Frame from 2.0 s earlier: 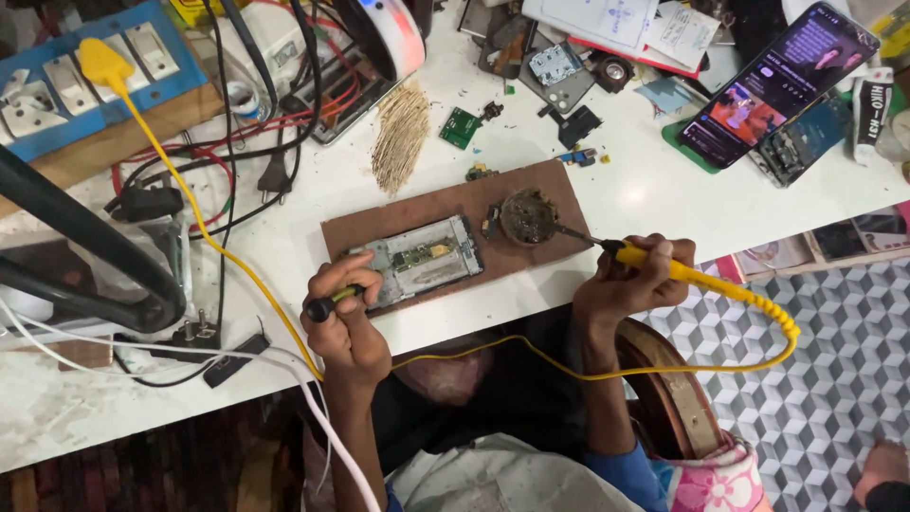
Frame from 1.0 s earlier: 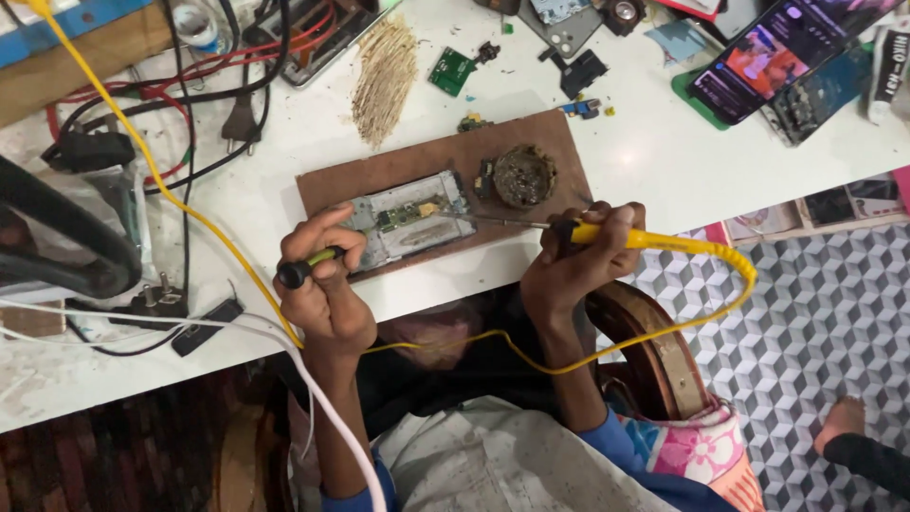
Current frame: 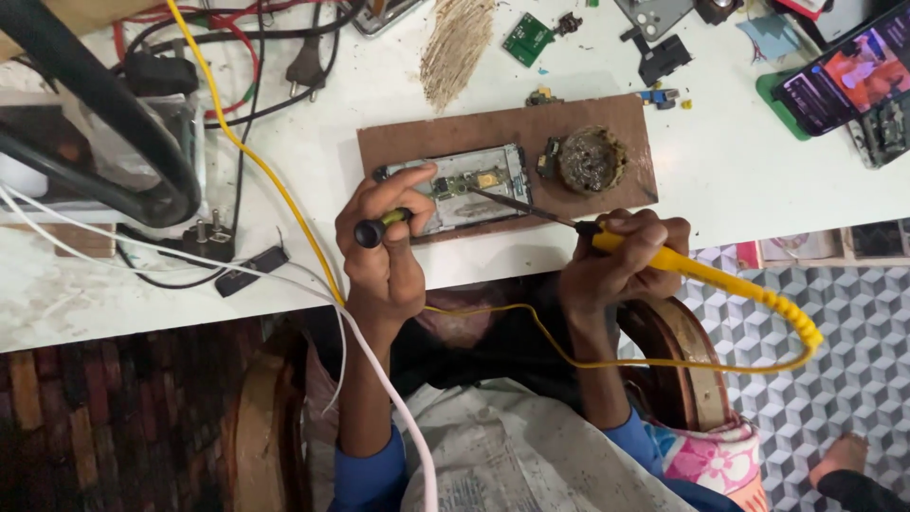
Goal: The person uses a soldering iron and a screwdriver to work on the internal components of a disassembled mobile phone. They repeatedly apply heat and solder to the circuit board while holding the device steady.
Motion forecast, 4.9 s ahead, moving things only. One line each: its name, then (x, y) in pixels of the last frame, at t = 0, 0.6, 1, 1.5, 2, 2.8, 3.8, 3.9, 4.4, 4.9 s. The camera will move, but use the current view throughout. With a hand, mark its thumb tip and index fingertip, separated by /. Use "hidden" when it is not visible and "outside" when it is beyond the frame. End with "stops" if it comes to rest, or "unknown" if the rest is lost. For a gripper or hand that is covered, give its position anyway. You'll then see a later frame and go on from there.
yellow soldering iron: (617, 245) (633, 199) (602, 214) (623, 224) (642, 254) (628, 245) (590, 253) (587, 254) (638, 239) (611, 230)
green and black screwdriver: (388, 220) (390, 195) (388, 186) (389, 207) (377, 217) (380, 218) (400, 194) (399, 190) (385, 196) (379, 206)
left hand: (399, 219)/(425, 167) (400, 188)/(429, 140) (399, 182)/(427, 137) (395, 198)/(422, 154) (390, 214)/(404, 171) (393, 216)/(409, 167) (409, 190)/(426, 148) (411, 185)/(429, 144) (394, 187)/(415, 143) (390, 206)/(405, 153)
right hand: (660, 230)/(623, 236) (619, 170)/(612, 125) (553, 180)/(555, 201) (609, 195)/(598, 203) (696, 258)/(649, 246) (676, 229)/(641, 236) (621, 225)/(592, 240) (616, 227)/(587, 238) (683, 226)/(640, 228) (656, 217)/(613, 220)

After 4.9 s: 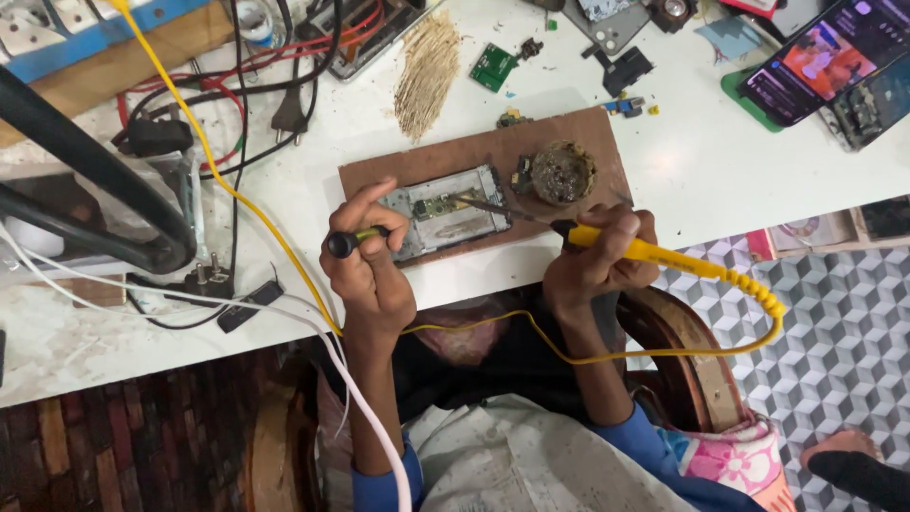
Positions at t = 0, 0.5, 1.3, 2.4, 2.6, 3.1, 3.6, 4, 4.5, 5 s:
yellow soldering iron: (594, 238) (597, 240) (589, 242) (570, 178) (563, 177) (549, 183) (543, 179) (525, 190) (459, 166) (466, 188)
green and black screwdriver: (363, 236) (365, 235) (364, 239) (367, 250) (381, 279) (317, 198) (304, 195) (354, 238) stops
left hand: (371, 235)/(384, 184) (376, 233)/(392, 179) (380, 230)/(398, 181) (387, 232)/(399, 203) (372, 286)/(413, 241) (329, 237)/(342, 205) (309, 232)/(314, 182) (579, 251)/(541, 131) (499, 178)/(481, 147) (497, 168)/(476, 123)
right hand: (634, 221)/(597, 227) (634, 223)/(603, 233) (625, 216)/(597, 230) (533, 144)/(538, 190) (528, 144)/(540, 196) (533, 168)/(542, 169) (509, 144)/(527, 186) (482, 210)/(501, 165) (776, 130)/outside (792, 145)/(824, 95)

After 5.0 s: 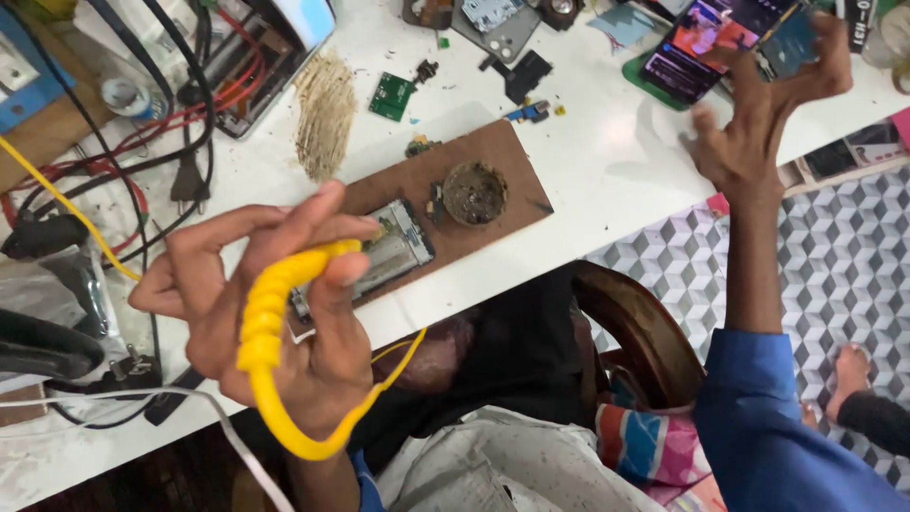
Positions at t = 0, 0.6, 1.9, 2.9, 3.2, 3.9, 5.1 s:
yellow soldering iron: (327, 255) (334, 256) (306, 250) (352, 288) (361, 298) (509, 382) (637, 198)
left hand: (349, 232)/(330, 183) (352, 243)/(343, 197) (325, 255)/(311, 221) (400, 284)/(378, 230) (414, 308)/(386, 243) (535, 440)/(552, 430) (307, 333)/(259, 317)
right hand: (703, 115)/(726, 59) (712, 114)/(734, 48) (656, 174)/(700, 81) (674, 146)/(715, 70) (743, 118)/(798, 83) (558, 397)/(585, 343) (684, 212)/(653, 191)

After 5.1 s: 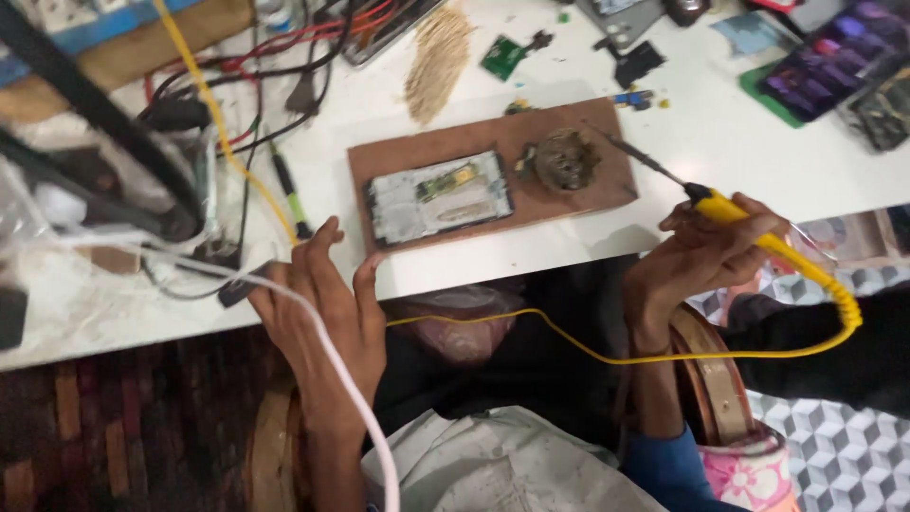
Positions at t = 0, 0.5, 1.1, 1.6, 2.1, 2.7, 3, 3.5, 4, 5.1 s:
yellow soldering iron: (722, 210) (692, 218) (727, 244) (673, 254) (697, 235) (651, 217) (648, 222) (615, 212) (602, 225) (610, 229)
green and black screwdriver: (289, 192) (289, 192) (295, 186) (429, 327) (368, 255) (419, 156) (422, 158) (385, 174) (384, 186) (397, 173)
left hand: (375, 262)/(337, 236) (344, 228)/(308, 228) (299, 237)/(282, 223) (465, 393)/(430, 370) (374, 264)/(367, 236) (417, 153)/(428, 140) (427, 148)/(433, 152) (379, 165)/(386, 149) (381, 186)/(387, 160) (400, 164)/(410, 152)
right hand: (772, 231)/(740, 207) (735, 208)/(706, 213) (753, 273)/(748, 234) (676, 267)/(680, 239) (734, 241)/(710, 222) (677, 214)/(662, 207) (675, 222)/(662, 214) (632, 203)/(629, 197) (623, 221)/(621, 211) (630, 223)/(626, 213)

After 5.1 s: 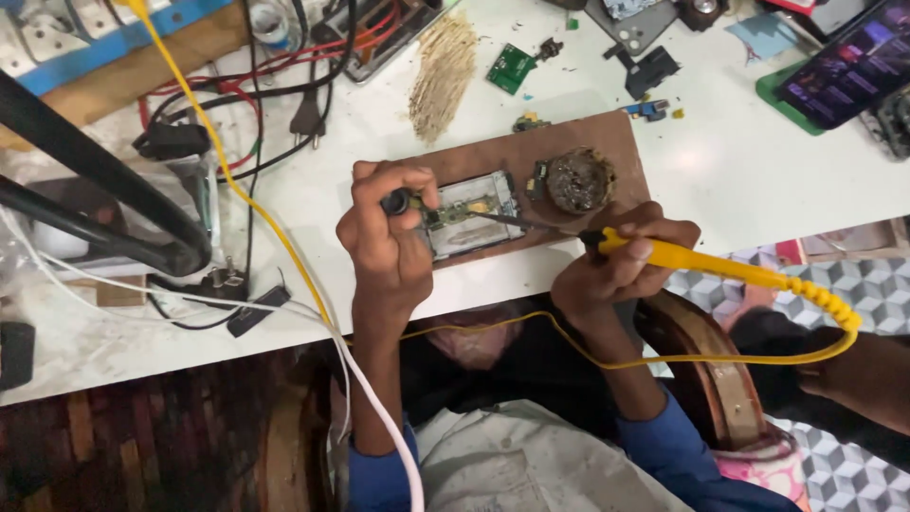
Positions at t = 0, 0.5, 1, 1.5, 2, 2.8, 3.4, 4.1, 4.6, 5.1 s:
yellow soldering iron: (626, 246) (623, 244) (614, 231) (612, 229) (617, 233) (588, 215) (749, 208) (694, 212) (675, 227) (620, 234)
green and black screwdriver: (409, 202) (389, 230) (405, 211) (395, 210) (402, 213) (404, 214) (380, 224) stops
left hand: (411, 190)/(422, 178) (383, 238)/(390, 203) (396, 198)/(408, 178) (382, 202)/(396, 178) (393, 201)/(407, 179) (400, 209)/(402, 157) (368, 230)/(352, 153) (374, 237)/(357, 167) stops
right hand: (647, 241)/(641, 228) (643, 237)/(638, 227) (631, 225)/(625, 214) (629, 224)/(620, 215) (635, 224)/(626, 218) (553, 194)/(545, 180) (799, 192)/(765, 199) (730, 193)/(707, 201) (715, 206)/(690, 218) (647, 228)/(633, 219)

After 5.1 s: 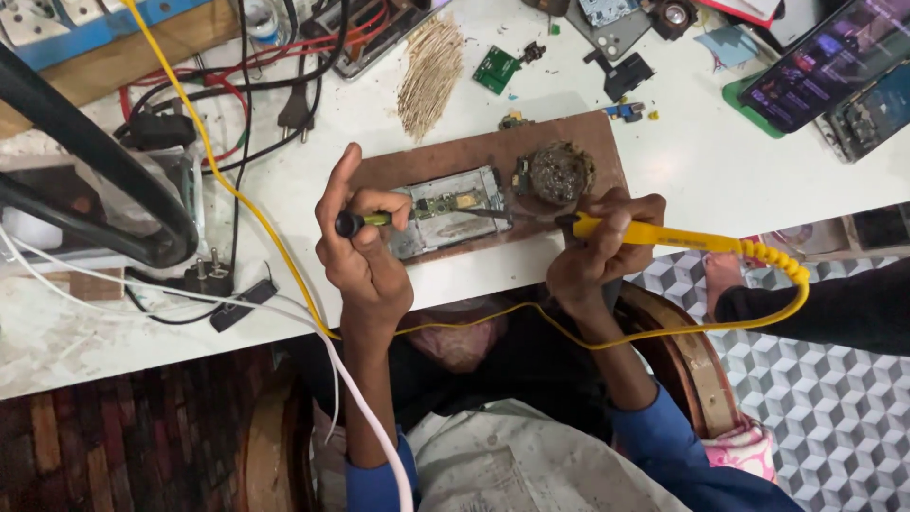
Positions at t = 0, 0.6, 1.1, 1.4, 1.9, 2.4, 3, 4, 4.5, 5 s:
yellow soldering iron: (600, 228) (600, 223) (567, 193) (562, 178) (552, 218) (696, 229) (662, 215) (595, 233) (594, 238) (574, 161)
green and black screwdriver: (373, 220) (372, 215) (376, 217) (374, 209) (371, 198) (360, 213) (359, 216) (371, 219) stops
left hand: (367, 223)/(350, 152) (362, 222)/(347, 148) (368, 229)/(349, 147) (366, 219)/(348, 141) (359, 189)/(342, 130) (348, 212)/(332, 144) (350, 219)/(330, 145) (364, 224)/(350, 150) stops
right hand: (626, 221)/(612, 214) (625, 202)/(608, 206) (526, 172)/(536, 195) (522, 168)/(533, 183) (532, 208)/(529, 194) (728, 217)/(695, 223) (689, 199)/(661, 206) (627, 211)/(603, 221) (623, 214)/(604, 224) (533, 141)/(538, 163)

